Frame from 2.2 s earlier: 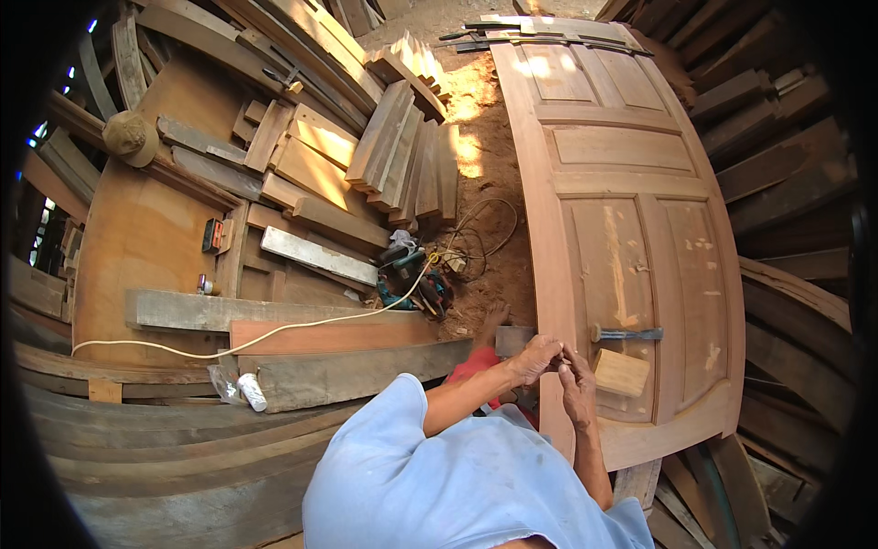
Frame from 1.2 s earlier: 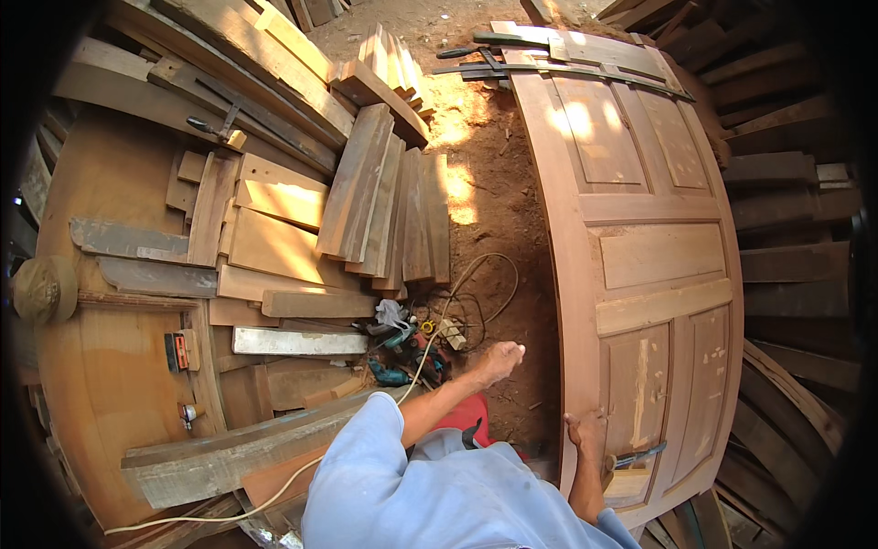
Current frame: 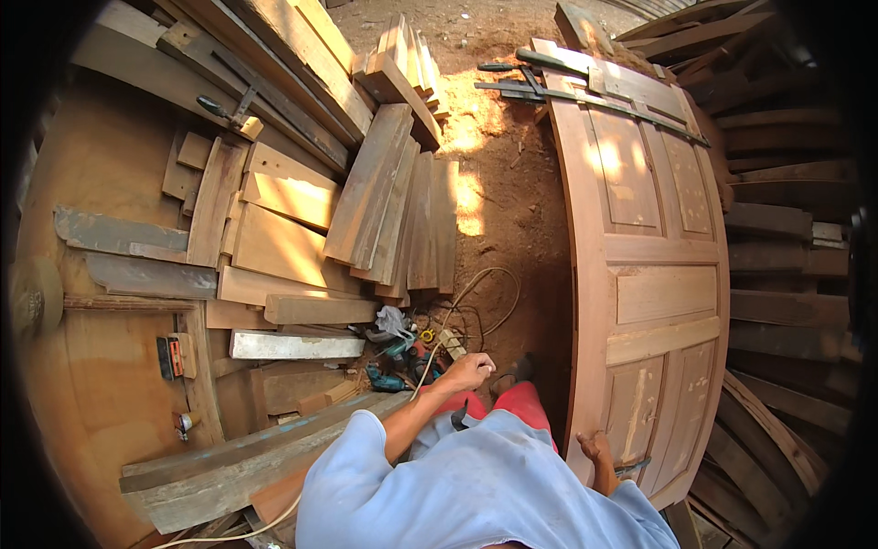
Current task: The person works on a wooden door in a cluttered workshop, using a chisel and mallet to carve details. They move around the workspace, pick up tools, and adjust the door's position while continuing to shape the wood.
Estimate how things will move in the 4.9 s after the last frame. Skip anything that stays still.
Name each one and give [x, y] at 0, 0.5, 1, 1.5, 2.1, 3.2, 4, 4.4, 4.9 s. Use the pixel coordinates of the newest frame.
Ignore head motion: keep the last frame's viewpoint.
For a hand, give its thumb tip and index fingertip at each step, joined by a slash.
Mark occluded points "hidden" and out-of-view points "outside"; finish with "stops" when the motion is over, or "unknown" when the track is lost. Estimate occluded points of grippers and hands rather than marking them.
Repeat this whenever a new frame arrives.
metal chisel: [631, 468] [631, 468] [631, 468] [631, 468] [631, 468] [618, 472] [674, 271] [662, 236] [664, 227]
left hand: [490, 369]/[490, 367] [503, 364]/[669, 302] [525, 77]/[533, 61] [590, 121]/[584, 118] [597, 170]/[610, 168] [624, 265]/[635, 245] [627, 251]/[641, 233] [522, 94]/[516, 70] [503, 102]/[493, 98]
right hand: [578, 436]/[594, 436] [616, 329]/[633, 326] [607, 304]/[614, 311] [602, 248]/[615, 248] [608, 242]/[619, 260] [587, 472]/[587, 488] [654, 278]/[655, 291] [640, 244]/[647, 259] [643, 237]/[652, 253]

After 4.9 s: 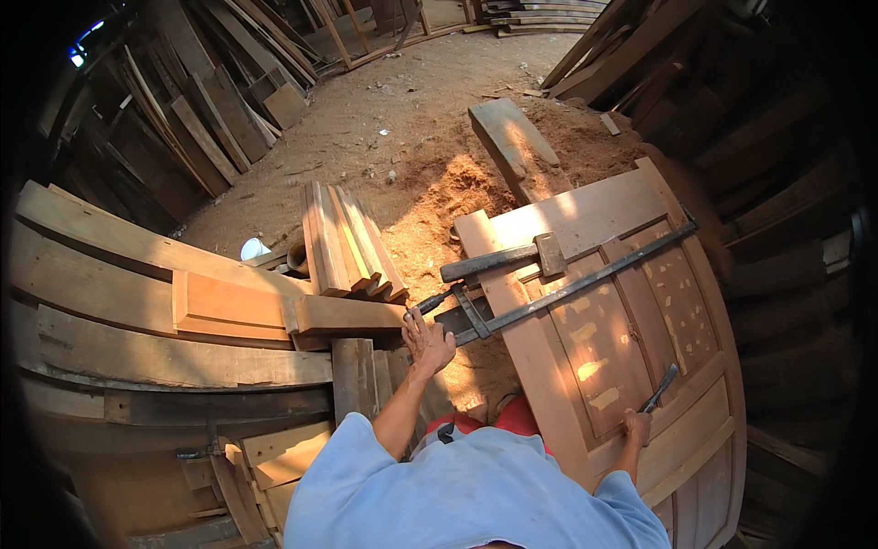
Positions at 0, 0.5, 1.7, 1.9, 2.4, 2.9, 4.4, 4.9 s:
left hand: [449, 337]/[437, 327] [443, 257]/[427, 254] [470, 250]/[471, 258] [468, 251]/[470, 259] [471, 199]/[468, 202] [517, 235]/[498, 234] [503, 253]/[502, 243] [500, 253]/[505, 246]
right hand: [636, 413]/[648, 420] [582, 316]/[595, 307] [551, 327]/[570, 317] [552, 328]/[572, 316] [552, 331]/[569, 321] [556, 339]/[572, 328] [532, 255]/[555, 257] [532, 258]/[556, 259]

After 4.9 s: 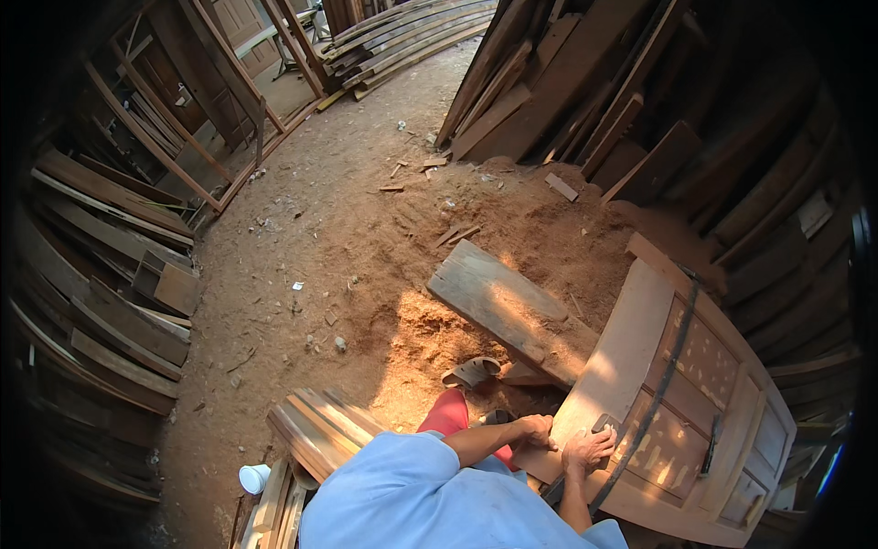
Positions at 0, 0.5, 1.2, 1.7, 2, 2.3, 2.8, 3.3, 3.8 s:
left hand: [558, 449]/[547, 425] [554, 450]/[543, 435] [527, 424]/[523, 404] [417, 353]/[412, 354] [390, 332]/[387, 332] [336, 289]/[338, 289] [296, 295]/[298, 294] [288, 236]/[287, 238] [289, 229]/[289, 233]
right hand: [587, 434]/[612, 427] [585, 434]/[611, 428] [583, 435]/[606, 429] [580, 419]/[604, 423] [448, 335]/[464, 329] [392, 309]/[399, 291] [463, 285]/[489, 283] [472, 276]/[489, 281] [362, 217]/[367, 223]

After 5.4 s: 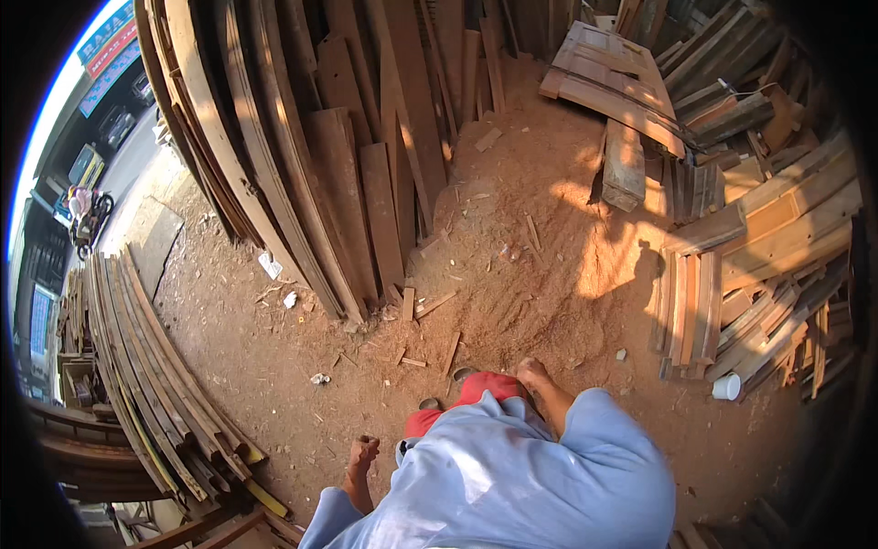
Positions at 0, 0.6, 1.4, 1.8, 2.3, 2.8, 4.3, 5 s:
left hand: [378, 444]/[377, 449] [434, 440]/[425, 440] unknown
right hand: [516, 378]/[517, 377] [521, 453]/[521, 455] [579, 499]/[578, 502] [580, 477]/[581, 479] [596, 467]/[591, 469] [639, 471]/[635, 475] [670, 470]/[666, 474] [717, 441]/[714, 443]

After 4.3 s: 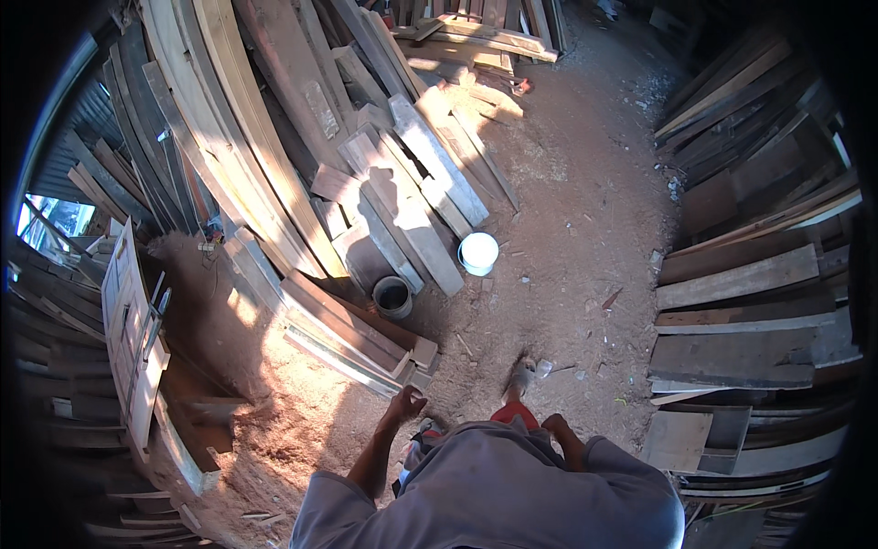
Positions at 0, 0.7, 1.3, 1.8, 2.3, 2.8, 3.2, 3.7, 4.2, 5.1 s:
small wooden stick: hidden hidden [512, 252] [512, 252] [512, 252] [515, 292] hidden hidden hidden hidden
left hand: [427, 400]/[418, 396] [460, 367]/[451, 369] [476, 317]/[458, 317] [521, 329]/[499, 331] [506, 329]/[487, 324] [505, 325]/[488, 325] [489, 326]/[483, 333] [462, 368]/[459, 369] [488, 385]/[484, 386] [464, 463]/[464, 464]
right hand: [540, 429]/[546, 427] [546, 311]/[548, 314] [539, 290]/[542, 290] [531, 281]/[527, 277] [513, 273]/[514, 262] [515, 303]/[522, 306] [536, 308]/[533, 299] [490, 276]/[496, 274] [565, 328]/[570, 324] [413, 361]/[400, 355]

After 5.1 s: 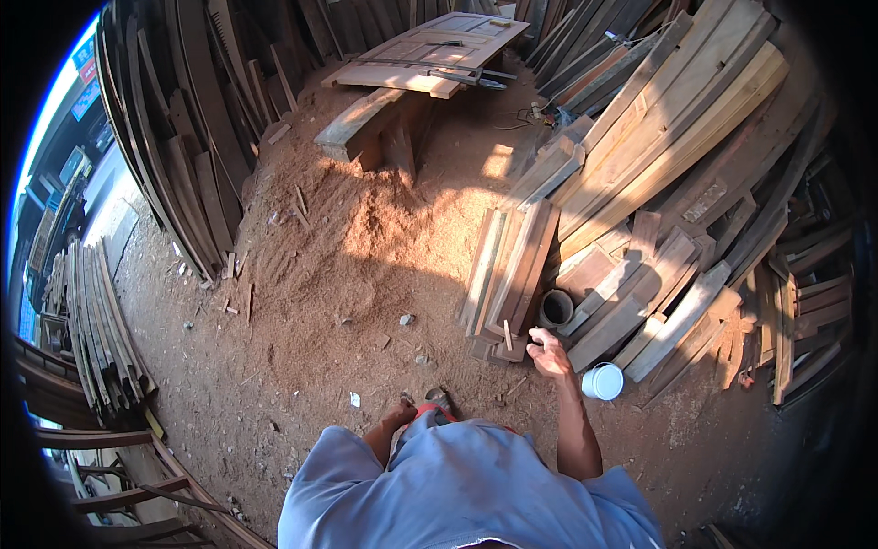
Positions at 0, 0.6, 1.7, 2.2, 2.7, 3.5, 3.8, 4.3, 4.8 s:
left hand: [417, 406]/[412, 406] [394, 394]/[394, 397] [380, 285]/[380, 290] [379, 263]/[380, 268] [366, 201]/[364, 206] [372, 143]/[353, 141] [365, 138]/[348, 139] [367, 132]/[349, 134] [415, 85]/[403, 80]

